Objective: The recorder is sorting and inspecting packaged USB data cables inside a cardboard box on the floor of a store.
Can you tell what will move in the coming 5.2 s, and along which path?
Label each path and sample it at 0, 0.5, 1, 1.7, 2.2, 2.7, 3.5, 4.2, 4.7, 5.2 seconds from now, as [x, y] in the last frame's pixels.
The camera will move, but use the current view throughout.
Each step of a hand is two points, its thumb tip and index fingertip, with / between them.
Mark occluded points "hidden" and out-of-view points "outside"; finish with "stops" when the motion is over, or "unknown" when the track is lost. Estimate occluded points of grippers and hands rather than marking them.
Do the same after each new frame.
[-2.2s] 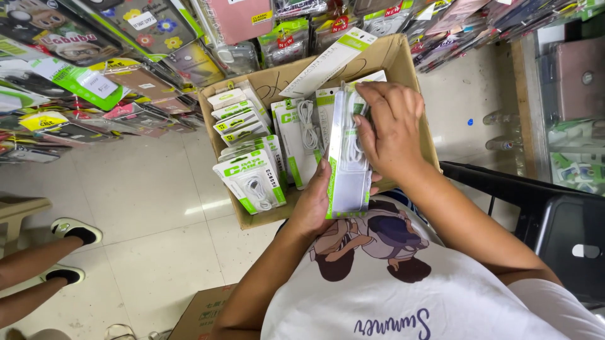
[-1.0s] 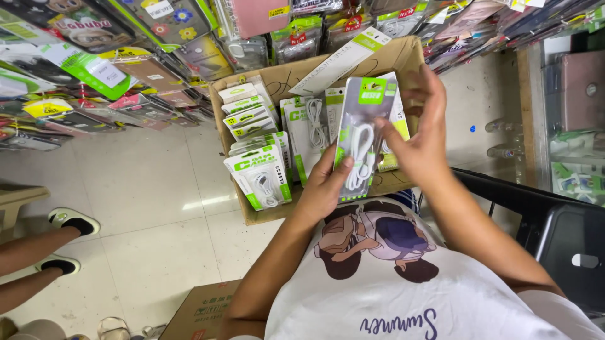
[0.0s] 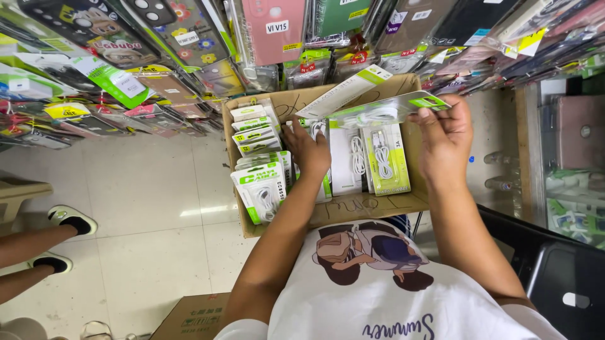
grey and green cable package: [373, 110] [341, 104] [310, 100] [354, 120] [363, 135] [354, 144] [350, 139] [357, 96] [362, 88] [363, 82]
yellow-green data cable card: [386, 156] [386, 156] [386, 156] [386, 156] [386, 156] [386, 156] [386, 156] [386, 156] [341, 162] [341, 157]
left hand: [319, 132]/[289, 117] [328, 149]/[297, 136] [330, 181]/[318, 159] [282, 194]/[208, 201] [300, 218]/[274, 222] [293, 149]/[263, 144] [302, 169]/[286, 150] [303, 163]/[291, 144] [320, 167]/[309, 145] [328, 162]/[312, 150]
right hand: [425, 110]/[437, 100] [373, 100]/[376, 88] [337, 95]/[337, 87] [389, 114]/[389, 108] [398, 128]/[398, 118] [391, 136]/[389, 129] [382, 132]/[383, 123] [387, 86]/[388, 80] [390, 79]/[392, 69] [383, 117]/[385, 105]

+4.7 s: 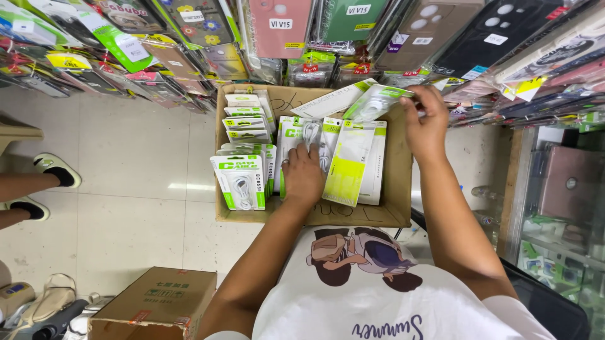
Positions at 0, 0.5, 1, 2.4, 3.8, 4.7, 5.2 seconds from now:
yellow-green data cable card: [348, 163] [349, 161] [343, 161] [301, 119] [328, 134] [321, 144] [323, 138]
clear blister with white cable: hidden hidden hidden hidden [354, 169] [349, 173] [329, 173]
left hand: [317, 171]/[311, 147] [326, 167]/[312, 152] [315, 163]/[302, 145] [295, 162]/[296, 146] [315, 158]/[321, 148] [308, 158]/[311, 150] [313, 157]/[316, 147]
right hand: [403, 100]/[407, 92] [388, 135]/[393, 124] [365, 185]/[347, 171] [318, 182]/[330, 147] [366, 182]/[358, 163] [368, 187]/[365, 172] [337, 193]/[341, 176]

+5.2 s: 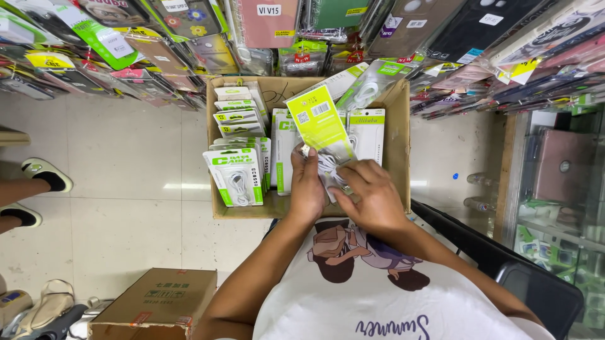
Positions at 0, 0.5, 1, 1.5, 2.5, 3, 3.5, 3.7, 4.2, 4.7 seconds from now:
yellow-green data cable card: [321, 135] [340, 133] [338, 144] [329, 152] [309, 125] [298, 121] [301, 120] [303, 117] [311, 124] [323, 131]
clear blister with white cable: [328, 170] [340, 161] [350, 161] [376, 139] [360, 164] [352, 182] [352, 182] [347, 182] [346, 178] [343, 176]
left hand: [310, 152]/[312, 141] [332, 164]/[326, 134] [330, 166]/[333, 151] [320, 163]/[317, 144] [305, 146]/[315, 131] [288, 141]/[305, 123] [292, 140]/[309, 124] [295, 138]/[312, 123] [303, 145]/[321, 129] [345, 168]/[335, 147]
right hand: [336, 188]/[339, 170] [341, 183]/[349, 161] [352, 174]/[355, 158] [380, 157]/[378, 140] [371, 181]/[363, 151] [365, 193]/[361, 163] [363, 194]/[358, 168] [360, 193]/[357, 165] [359, 190]/[357, 162] [355, 188]/[355, 161]

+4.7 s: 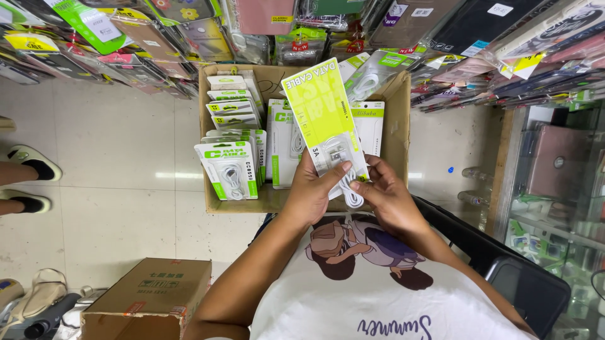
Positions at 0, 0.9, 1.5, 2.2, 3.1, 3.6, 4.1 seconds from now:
yellow-green data cable card: [325, 126] [314, 128] [332, 129] [341, 135] [317, 136] [376, 105] [362, 81]
clear blister with white cable: [344, 173] [337, 169] [340, 155] [344, 138] [314, 138] [376, 107] [356, 89]
left hand: [346, 165]/[337, 143] [329, 150]/[322, 132] [348, 160]/[342, 144] [353, 167]/[348, 153] [332, 159]/[327, 143] [329, 154]/[325, 138] [337, 121]/[332, 102]
right hand: [355, 186]/[356, 158] [350, 213]/[365, 150] [351, 195]/[364, 155] [355, 180]/[370, 168] [360, 173]/[358, 163] [415, 101]/[416, 97] [379, 80]/[390, 48]

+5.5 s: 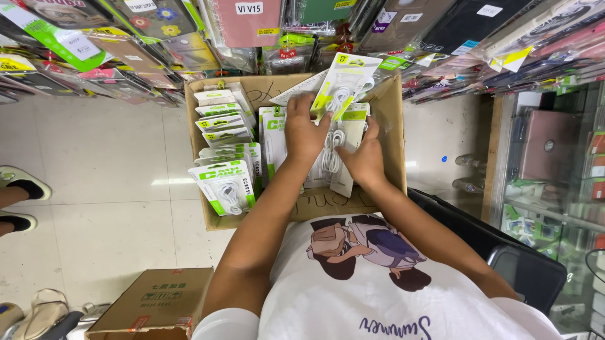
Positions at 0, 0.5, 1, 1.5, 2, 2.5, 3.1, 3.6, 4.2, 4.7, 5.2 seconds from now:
yellow-green data cable card: [344, 86] [359, 85] stops
white Alibaba cable card: [348, 151] [341, 157] [347, 154] [355, 161] [352, 152] [336, 145] [338, 146] [339, 150] [350, 156] [364, 164] [364, 165]
clear blister with white cable: [336, 152] [333, 151] [330, 151] [342, 157] [346, 157] [334, 149] [342, 151] [359, 147] [370, 144] [429, 66] [401, 93]
left hand: [330, 115]/[313, 96] [327, 126]/[316, 122] [322, 140]/[321, 135] [337, 148]/[336, 140] [344, 141]/[337, 125] [321, 137]/[334, 127] [323, 144]/[336, 133] [344, 160]/[342, 142] [355, 172]/[352, 147] [363, 190]/[366, 161] [365, 191]/[367, 159]
right hand: [336, 148]/[370, 116] [341, 146]/[361, 127] [349, 145]/[356, 132] [365, 150]/[362, 140] [351, 153]/[356, 132] [335, 171]/[339, 149] [337, 161]/[346, 133] [374, 142]/[378, 96] [375, 137]/[379, 112] [444, 64]/[466, 39] [406, 83]/[417, 54]

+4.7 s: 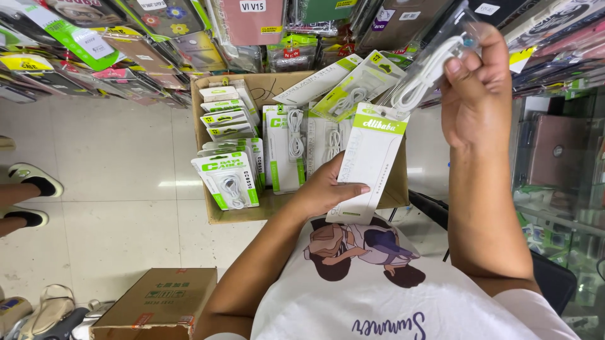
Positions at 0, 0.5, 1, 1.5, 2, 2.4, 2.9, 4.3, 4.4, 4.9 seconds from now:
white Alibaba cable card: [367, 163] [367, 165] [368, 165] [365, 165] [360, 165] [354, 165] [349, 164] [353, 151] [353, 158] [348, 158]
clear blister with white cable: [430, 64] [398, 92] [405, 82] [380, 117] [366, 139] [360, 148] [351, 162] [351, 164] [352, 170] [349, 174]
left hand: [366, 190]/[369, 161] [368, 191]/[370, 159] [369, 191]/[370, 158] [369, 181]/[370, 153] [362, 174]/[362, 154] [359, 177]/[357, 153] [352, 181]/[348, 151] [352, 162]/[351, 135] [352, 161]/[354, 132] [318, 138]/[359, 146]
right hand: [448, 63]/[470, 37] [409, 82]/[421, 53] [420, 74]/[434, 42] [387, 106]/[393, 74] [366, 129]/[368, 89] [359, 140]/[359, 102] [351, 155]/[350, 128] [378, 117]/[378, 89] [370, 120]/[365, 101] [336, 143]/[348, 128]

